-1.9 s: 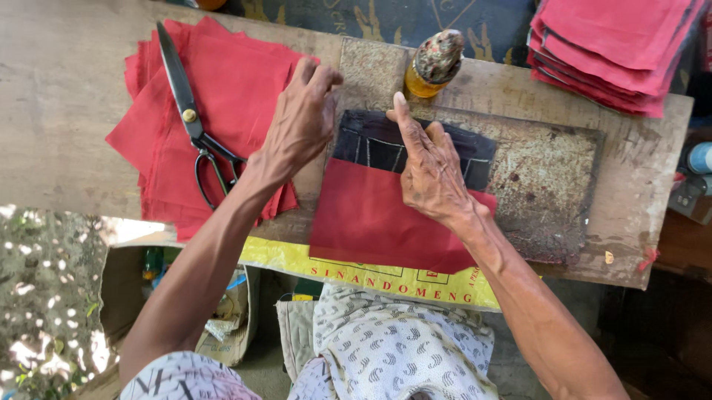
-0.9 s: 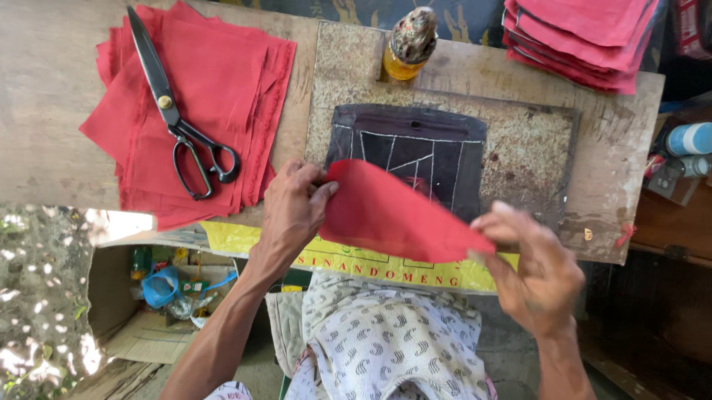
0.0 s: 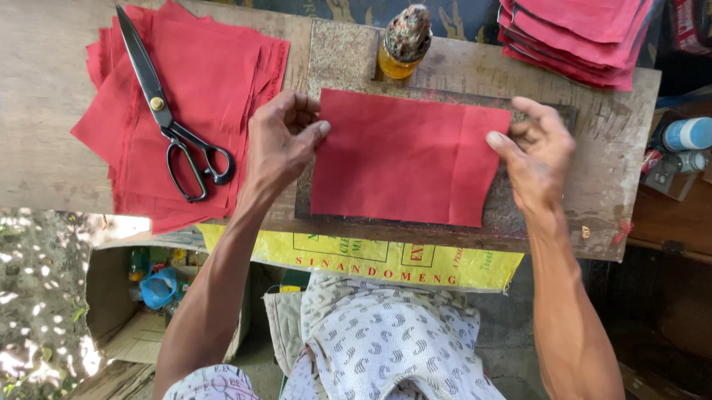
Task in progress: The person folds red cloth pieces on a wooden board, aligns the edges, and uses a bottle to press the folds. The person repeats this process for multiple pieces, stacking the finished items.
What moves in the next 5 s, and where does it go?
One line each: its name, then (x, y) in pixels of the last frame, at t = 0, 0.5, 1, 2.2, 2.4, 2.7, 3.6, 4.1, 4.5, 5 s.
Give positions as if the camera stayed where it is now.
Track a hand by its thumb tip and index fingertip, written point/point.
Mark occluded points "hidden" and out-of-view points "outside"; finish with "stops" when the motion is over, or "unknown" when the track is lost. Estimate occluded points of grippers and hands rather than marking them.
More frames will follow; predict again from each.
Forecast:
left hand: (328, 124)/(320, 109) (322, 128)/(312, 113) (321, 126)/(312, 113) (333, 118)/(317, 90) (335, 118)/(319, 95) (336, 117)/(319, 97) (334, 121)/(316, 91) (328, 131)/(345, 117) (335, 149)/(351, 121) (406, 170)/(413, 127)
right hand: (491, 140)/(517, 98) (489, 140)/(512, 103) (483, 137)/(504, 104) (478, 139)/(498, 102) (481, 140)/(502, 98) (481, 137)/(502, 94) (471, 139)/(514, 110) (484, 149)/(485, 133) (512, 147)/(495, 125) (434, 163)/(430, 114)

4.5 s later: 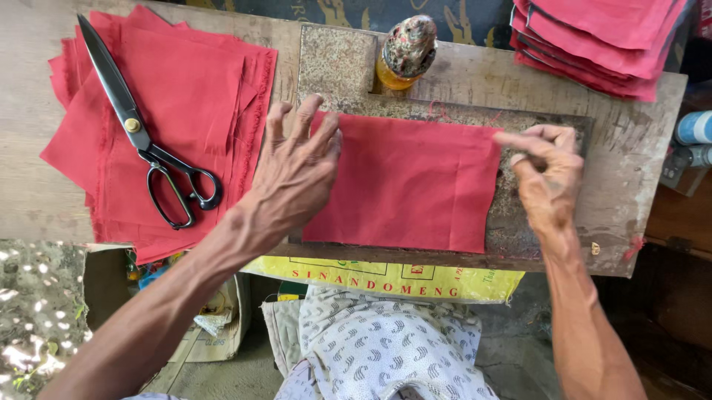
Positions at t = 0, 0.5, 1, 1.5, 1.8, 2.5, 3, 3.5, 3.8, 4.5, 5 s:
red rectangular cloth piece: (399, 181) (402, 185) (401, 178) (394, 186) (393, 174) (400, 173) (404, 173) (404, 159) (405, 167) stops
left hand: (324, 164)/(340, 131) (402, 184)/(410, 137) (378, 171)/(360, 123) (337, 158)/(324, 126) (296, 185)/(289, 192) (317, 212)/(305, 227) (357, 231)/(370, 242) (387, 202)/(384, 237) (383, 221)/(376, 252) (395, 227)/(397, 251) (395, 227)/(396, 258)
right hand: (518, 158)/(501, 135) (433, 178)/(429, 126) (463, 166)/(476, 120) (476, 163)/(495, 116) (478, 200)/(482, 165) (384, 254)/(392, 206) (414, 232)/(407, 211) (483, 208)/(481, 182) (480, 236)/(478, 204) (413, 120)/(409, 112) (393, 125)/(405, 90)

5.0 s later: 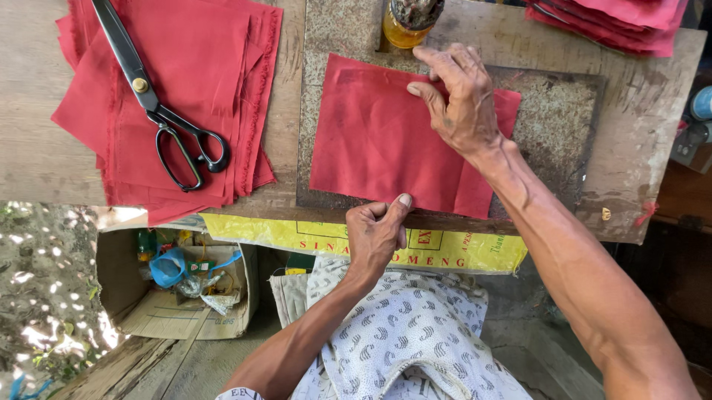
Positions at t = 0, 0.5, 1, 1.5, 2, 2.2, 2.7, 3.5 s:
red rectangular cloth piece: (412, 137) (409, 141) (414, 135) (423, 136) stops
left hand: (405, 195)/(405, 226) (404, 199)/(404, 231) (363, 198)/(364, 205) (345, 174)/(339, 170) (349, 167)/(342, 168) (356, 175)/(351, 186) (350, 180)/(340, 199) (348, 185)/(344, 201)
right hand: (405, 88)/(419, 51) (391, 168)/(429, 75) (399, 197)/(417, 93) (405, 202)/(416, 100) (398, 130)/(396, 91) (380, 142)/(394, 91) (365, 150)/(390, 89) (353, 156)/(349, 100)

